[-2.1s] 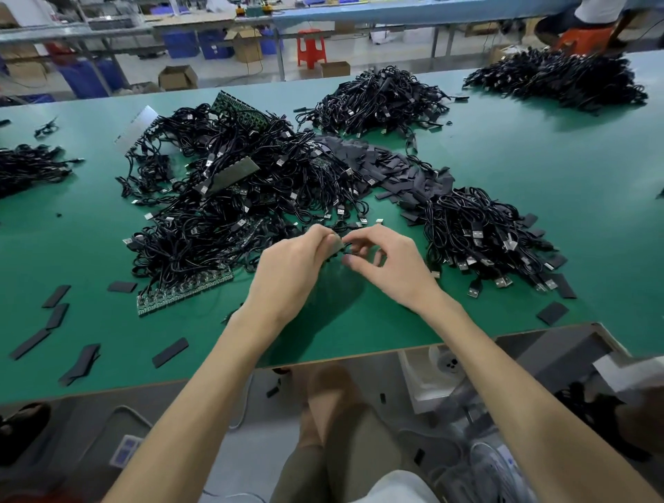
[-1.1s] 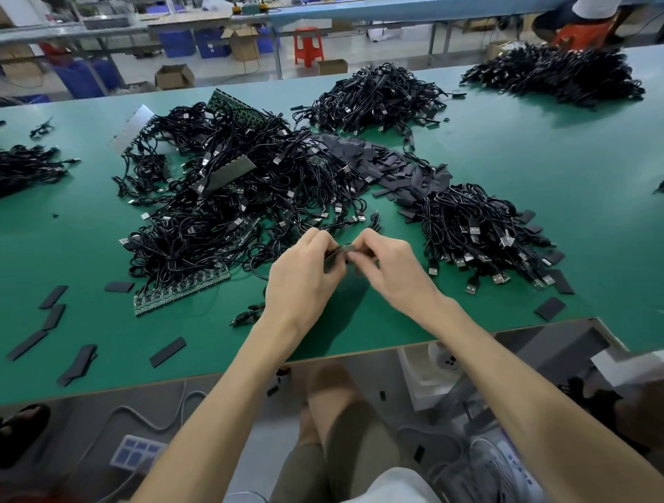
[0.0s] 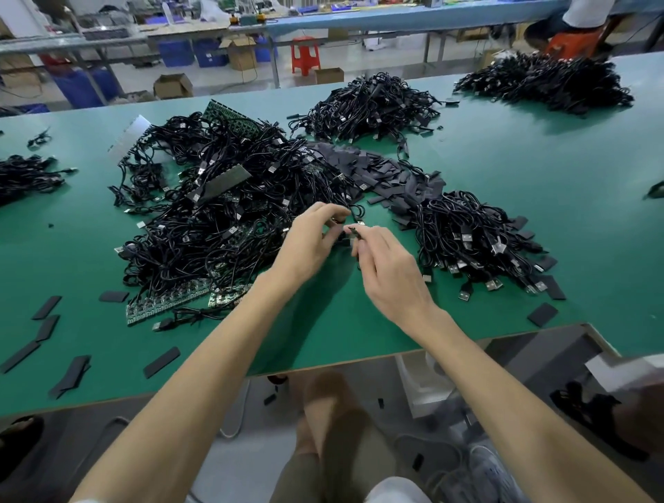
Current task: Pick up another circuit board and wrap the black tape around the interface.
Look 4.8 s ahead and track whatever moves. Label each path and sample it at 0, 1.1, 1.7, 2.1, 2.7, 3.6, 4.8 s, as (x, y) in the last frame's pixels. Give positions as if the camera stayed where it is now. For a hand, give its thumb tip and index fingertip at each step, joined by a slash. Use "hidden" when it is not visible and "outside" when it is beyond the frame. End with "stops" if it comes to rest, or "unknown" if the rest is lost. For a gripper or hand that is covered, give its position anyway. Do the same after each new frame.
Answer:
black USB cable with small circuit board: (352, 233) (364, 228) (364, 281) (360, 268) (370, 253) (359, 271) (359, 275)
left hand: (334, 230)/(346, 216) (375, 227)/(376, 224) (348, 244)/(357, 245) (364, 242)/(357, 234) (355, 245)/(364, 251) (351, 228)/(356, 233) (352, 255)/(350, 229)
right hand: (363, 243)/(355, 228) (371, 237)/(366, 225) (379, 232)/(373, 222) (390, 236)/(384, 209) (382, 238)/(377, 220) (386, 234)/(380, 219) (365, 237)/(364, 246)

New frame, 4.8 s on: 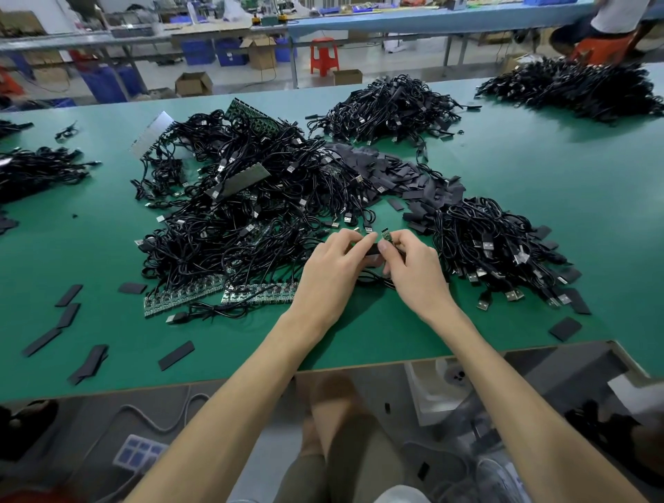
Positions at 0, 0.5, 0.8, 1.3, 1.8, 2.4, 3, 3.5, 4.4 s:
flat black tape sleeve: (372, 249) (368, 248) (357, 242) (358, 248) (358, 250) (361, 256) (359, 251) (361, 256) (362, 256)
left hand: (369, 259)/(368, 233) (351, 259)/(358, 236) (343, 257)/(350, 238) (335, 265)/(351, 241) (335, 271)/(353, 246) (342, 266)/(359, 247) stops
right hand: (383, 242)/(381, 251) (380, 243)/(376, 254) (382, 243)/(372, 226) (380, 249)/(378, 247) (379, 250)/(377, 247) (373, 257)/(373, 251) (369, 247)/(372, 245) (376, 252)/(370, 255) (377, 256)/(373, 256)

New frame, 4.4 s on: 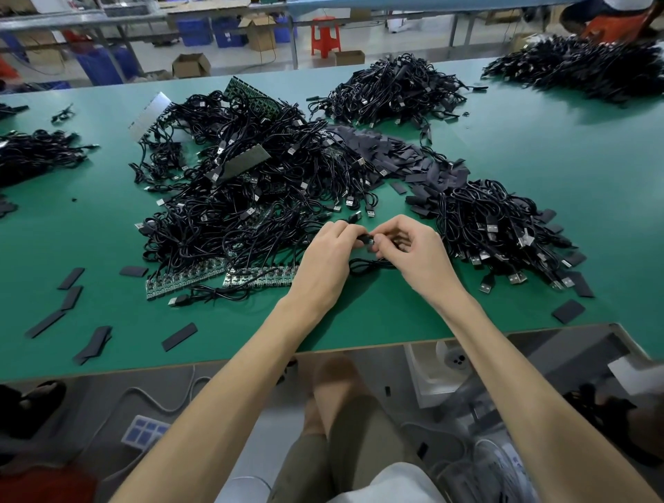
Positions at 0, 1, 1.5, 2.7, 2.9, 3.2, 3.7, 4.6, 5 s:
flat black tape sleeve: (364, 239) (364, 240) (365, 240) (370, 234) (370, 231) (368, 233) (369, 230) (400, 195) hidden
left hand: (343, 252)/(358, 233) (329, 262)/(357, 236) (335, 254)/(359, 235) (359, 236)/(360, 225) (350, 231)/(351, 223) (352, 236)/(353, 228) (355, 234)/(353, 229) (388, 261)/(380, 241) (375, 236)/(372, 237)
right hand: (379, 238)/(375, 238) (376, 242)/(378, 247) (376, 241)/(372, 240) (384, 233)/(385, 233) (385, 231)/(387, 232) (386, 233)/(387, 234) (381, 234)/(384, 229) (400, 217)/(394, 222) (395, 227)/(394, 219)

